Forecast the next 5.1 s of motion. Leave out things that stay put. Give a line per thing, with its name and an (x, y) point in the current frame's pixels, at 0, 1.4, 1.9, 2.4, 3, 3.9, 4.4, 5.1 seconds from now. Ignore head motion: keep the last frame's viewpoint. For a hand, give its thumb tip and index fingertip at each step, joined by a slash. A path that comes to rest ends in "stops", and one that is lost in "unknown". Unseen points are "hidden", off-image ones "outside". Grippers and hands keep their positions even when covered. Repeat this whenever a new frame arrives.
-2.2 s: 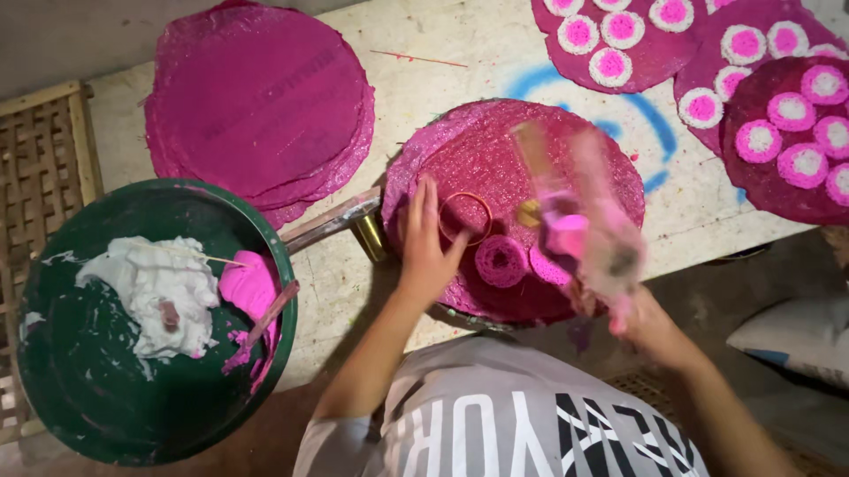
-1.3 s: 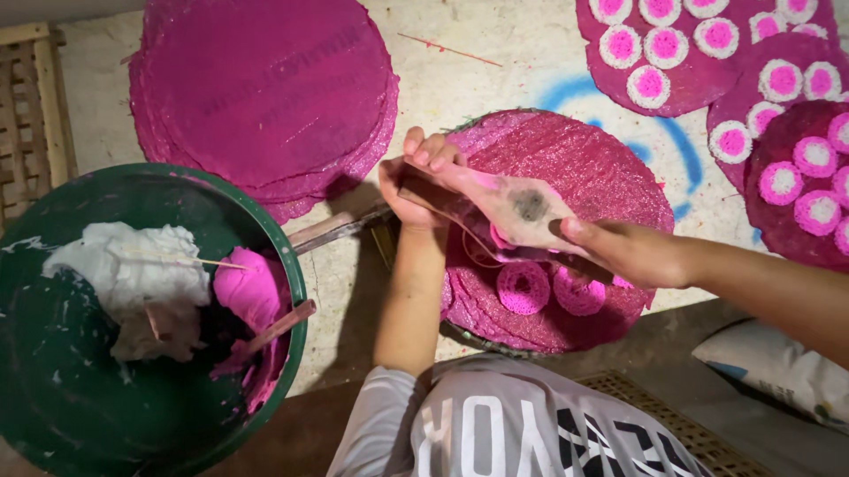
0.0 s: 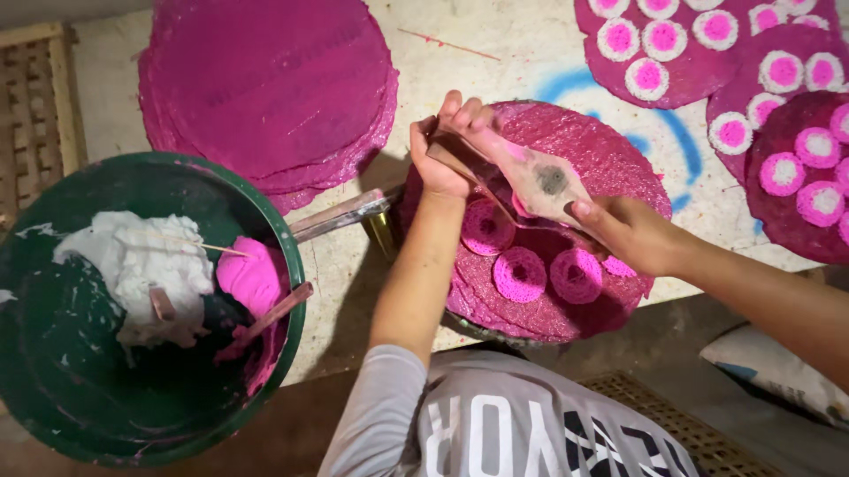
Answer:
wooden dough press with brass nozzle: (537, 192) (672, 270) (742, 314) (726, 288) (585, 240) (522, 157) (502, 171) (661, 158)
thin orange ring: (488, 225) (495, 229) (517, 150) (529, 191) (517, 194) (498, 198) stops
left hand: (416, 123)/(448, 118) (487, 254)/(478, 173) (490, 188)/(503, 172) (496, 205)/(499, 202) (447, 157)/(530, 135) (393, 115)/(418, 128) (378, 121)/(400, 136) (511, 224)/(477, 157)
right hand: (579, 205)/(588, 243) (693, 330)/(645, 283) (769, 391)/(682, 337) (746, 354)/(677, 313) (622, 232)/(589, 272) (563, 161)/(576, 180) (540, 174)/(559, 205) (714, 197)/(647, 213)

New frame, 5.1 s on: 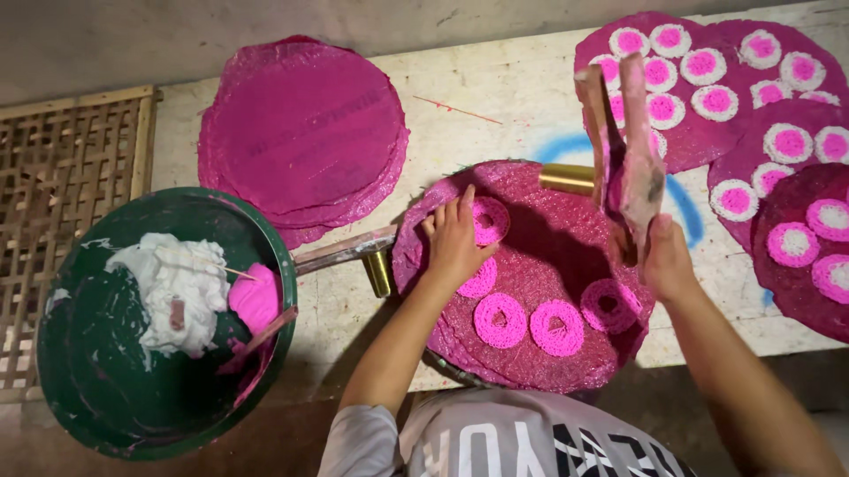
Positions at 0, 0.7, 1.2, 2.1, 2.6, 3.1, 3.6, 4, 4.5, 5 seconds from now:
wooden dough press with brass nozzle: (626, 186) (627, 258) outside (311, 423) (187, 425) (220, 401) (222, 393) (162, 399) (205, 406) (197, 384)
thin orange ring: (484, 220) (548, 266) (559, 271) stops
wooden spatula with pink dough: (268, 333) (268, 333) (268, 333) (300, 336) (316, 338) (326, 303) (322, 352) (318, 371) (247, 338) (218, 402)
left hand: (499, 249)/(467, 185) (567, 302)/(554, 220) (496, 455)/(512, 436) (341, 472)/(379, 448) (235, 427)/(229, 418) (233, 394)/(212, 381) (229, 391)/(207, 377) (181, 401)/(144, 395) (242, 404)/(186, 380) (233, 399)/(179, 375)
right hand: (672, 219)/(623, 240) (643, 331)/(636, 310) outside/(607, 471) (423, 445)/(389, 465) (341, 318)/(348, 316) (356, 292)/(340, 287) (368, 334)/(319, 352) (355, 358)/(323, 356) (291, 350)/(259, 340) (253, 414)/(217, 392)

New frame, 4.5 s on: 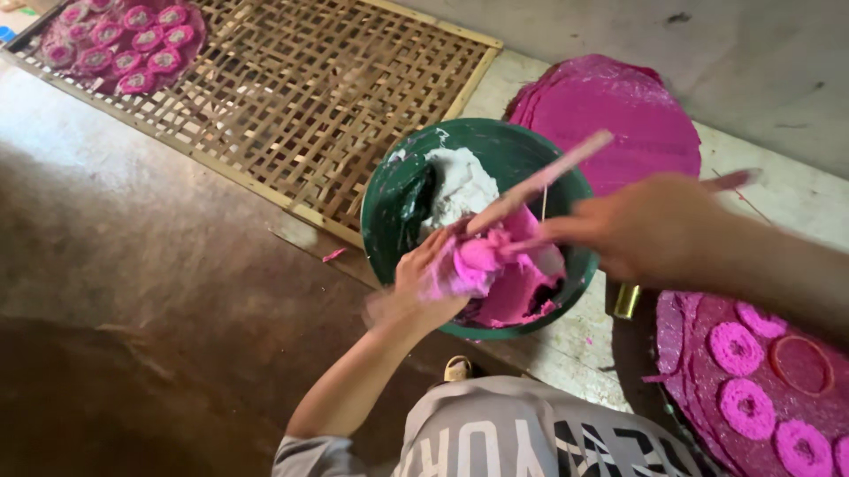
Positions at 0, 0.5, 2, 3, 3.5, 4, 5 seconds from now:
wooden dough press with brass nozzle: (458, 258) (460, 238) (420, 168) (700, 372) outside outside (813, 353)
thin orange ring: (803, 364) (803, 364) (803, 364) (803, 364) (803, 364) (747, 351) hidden
wooden spatula with pink dough: (584, 225) (569, 251) (505, 226) (533, 246) stops
left hand: (481, 277)/(468, 228) (474, 269)/(456, 221) (433, 191)/(387, 147) (634, 400)/(650, 366) outside (697, 364)/(713, 355) (728, 253)/(745, 253)
right hand: (607, 257)/(557, 236) (586, 279)/(545, 247) (517, 244)/(500, 214) outside outside/(822, 441) outside outside/(812, 435)

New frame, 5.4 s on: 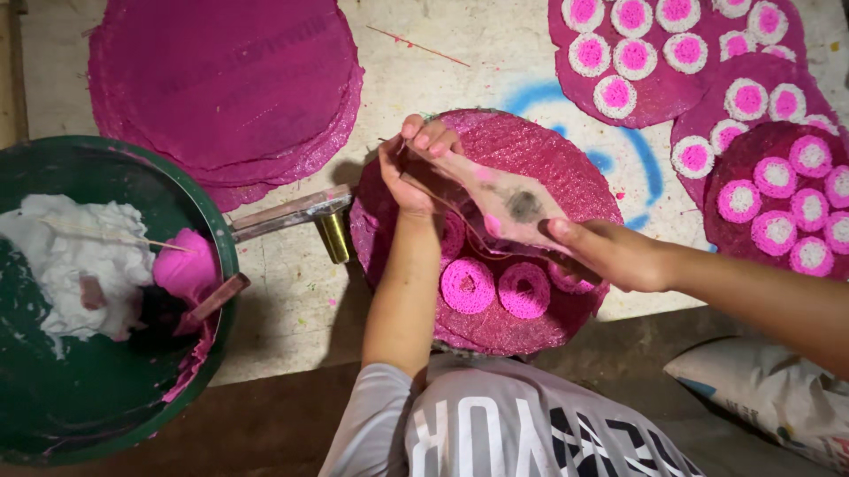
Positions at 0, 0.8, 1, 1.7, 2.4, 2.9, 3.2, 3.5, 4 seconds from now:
wooden dough press with brass nozzle: (511, 215) (510, 210) (525, 224) (683, 256) (718, 265) (725, 272) (725, 246) (702, 250) (716, 269)
thin orange ring: hidden (495, 240) (497, 240) (505, 240) (577, 217) (600, 231) (600, 231) (600, 231) (572, 262)
left hand: (392, 141)/(407, 142) (392, 129)/(417, 130) (424, 145)/(447, 150) (499, 267)/(479, 192) (550, 247)/(551, 165) (398, 277)/(347, 249) (384, 284)/(356, 243) (372, 201)/(367, 159) (528, 244)/(538, 227)
right hand: (556, 223)/(566, 272) (545, 229)/(550, 265) (566, 234)/(585, 286) (745, 317)/(646, 268) (764, 329)/(655, 283) (765, 341)/(678, 298) (767, 315)/(658, 278) (744, 315)/(647, 281) (748, 337)/(672, 287)

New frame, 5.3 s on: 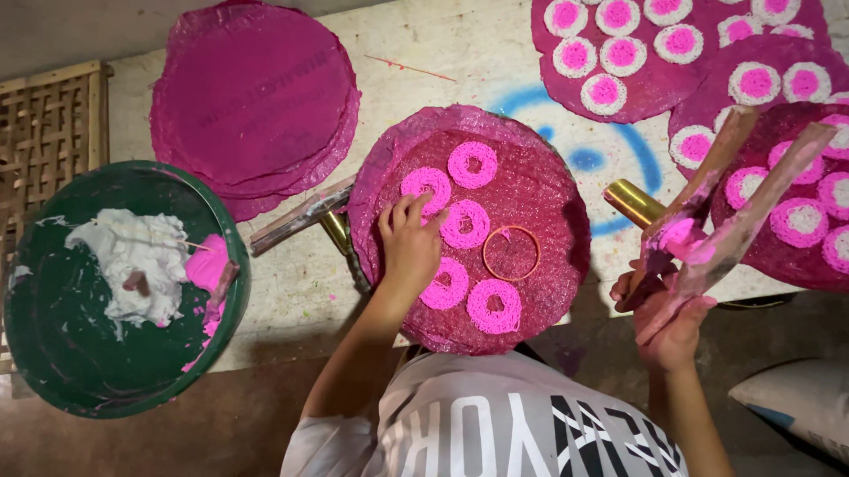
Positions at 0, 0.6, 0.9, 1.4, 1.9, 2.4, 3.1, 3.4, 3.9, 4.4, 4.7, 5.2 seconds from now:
wooden dough press with brass nozzle: (683, 241) (670, 239) (668, 236) (583, 237) (538, 241) (503, 251) (506, 234) (516, 232) (529, 206) (631, 358) (738, 466) (523, 388)
left hand: (435, 238)/(446, 214) (520, 280)/(508, 268) (502, 271)/(491, 258) (456, 227)/(467, 190) (397, 237)/(423, 200) (367, 279)/(395, 268) (382, 251)/(407, 246) (392, 247)/(420, 244) (426, 217)/(475, 203) (665, 334)/(666, 315) (706, 465)/(697, 438) (574, 424)/(578, 407)
right hand: (722, 308)/(646, 268) (709, 308)/(634, 264) (709, 301)/(631, 276) (644, 265)/(582, 275) (589, 218)/(607, 265) (535, 232)/(603, 240) (542, 224)/(560, 225) (547, 216)/(593, 231) (574, 188)/(600, 213) (704, 359)/(641, 267) outside/(769, 397) (672, 270)/(687, 253)

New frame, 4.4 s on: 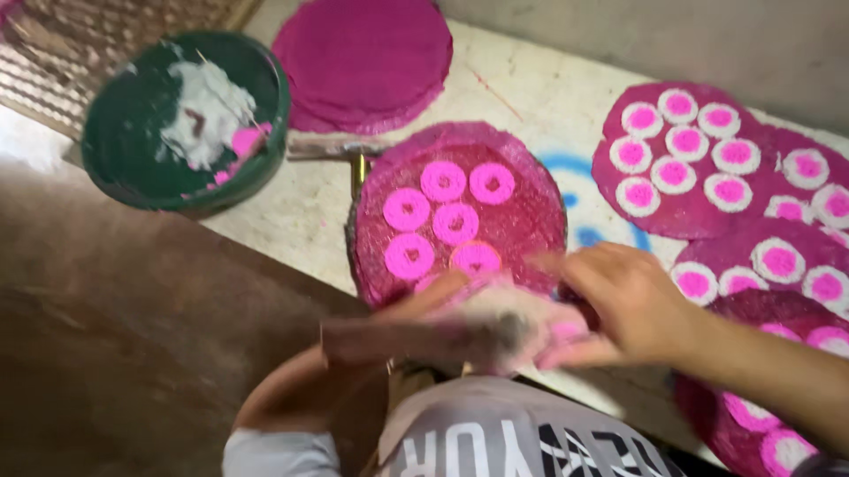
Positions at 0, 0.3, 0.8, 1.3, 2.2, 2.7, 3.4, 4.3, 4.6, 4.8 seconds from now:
wooden dough press with brass nozzle: (497, 334) (520, 444) (410, 322) (351, 264) (327, 261) (330, 247) (184, 227) (131, 175) (129, 173) (112, 166)
thin orange ring: (475, 262) (475, 262) (473, 263) (471, 263) (517, 223) (517, 223) (517, 223) (517, 223) hidden hidden
wooden spatula with pink dough: (251, 150) (251, 150) (251, 150) (251, 150) (251, 150) (251, 150) (281, 177) (303, 195) (298, 218) (285, 210)
pink dough ring: (475, 262) (475, 262) (475, 262) (475, 262) (473, 273) (473, 237) (195, 255) (145, 200) (145, 196) (126, 190)
left hand: (530, 322)/(543, 322) (501, 442)/(509, 424) (430, 374)/(443, 369) (353, 297)/(359, 302) (340, 292)/(348, 292) (348, 272)/(348, 270) (219, 245)/(190, 225) (147, 163)/(111, 146) (148, 161)/(113, 145) (135, 160)/(100, 145)
right hand: (548, 362)/(545, 273) outside/(573, 403) (570, 297)/(586, 286) (473, 296)/(477, 227) (474, 287)/(463, 265) (472, 236)/(474, 226) (231, 182)/(225, 164) (265, 182)/(271, 188) (267, 208)/(280, 215) (231, 200)/(239, 202)

